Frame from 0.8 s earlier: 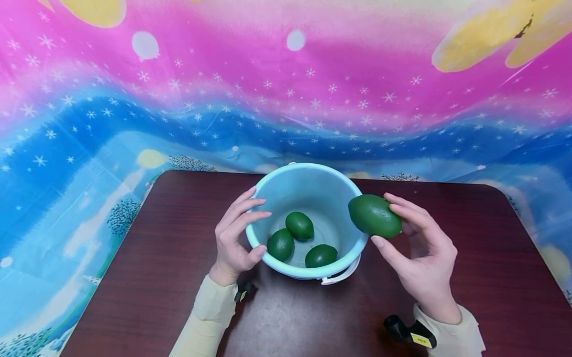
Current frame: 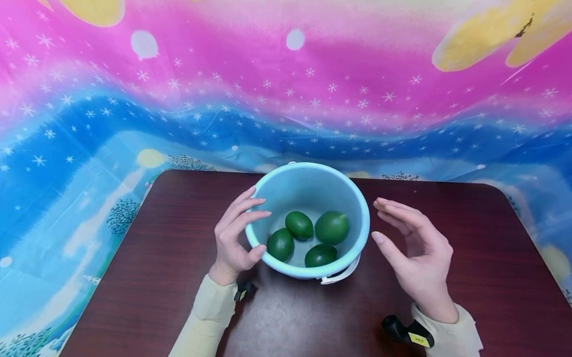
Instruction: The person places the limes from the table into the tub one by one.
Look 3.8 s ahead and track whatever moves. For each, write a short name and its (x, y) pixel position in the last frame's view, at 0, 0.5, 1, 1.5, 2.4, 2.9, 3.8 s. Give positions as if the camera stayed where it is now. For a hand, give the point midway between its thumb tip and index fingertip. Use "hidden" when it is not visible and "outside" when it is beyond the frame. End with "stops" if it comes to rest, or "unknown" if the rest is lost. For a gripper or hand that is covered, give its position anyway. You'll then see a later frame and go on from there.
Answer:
left hand: (270, 230) (270, 229) (270, 230) (270, 229) (270, 228) (256, 217) (237, 198)
right hand: (384, 221) (386, 221) (387, 221) (387, 220) (395, 218) (416, 206) (428, 198)

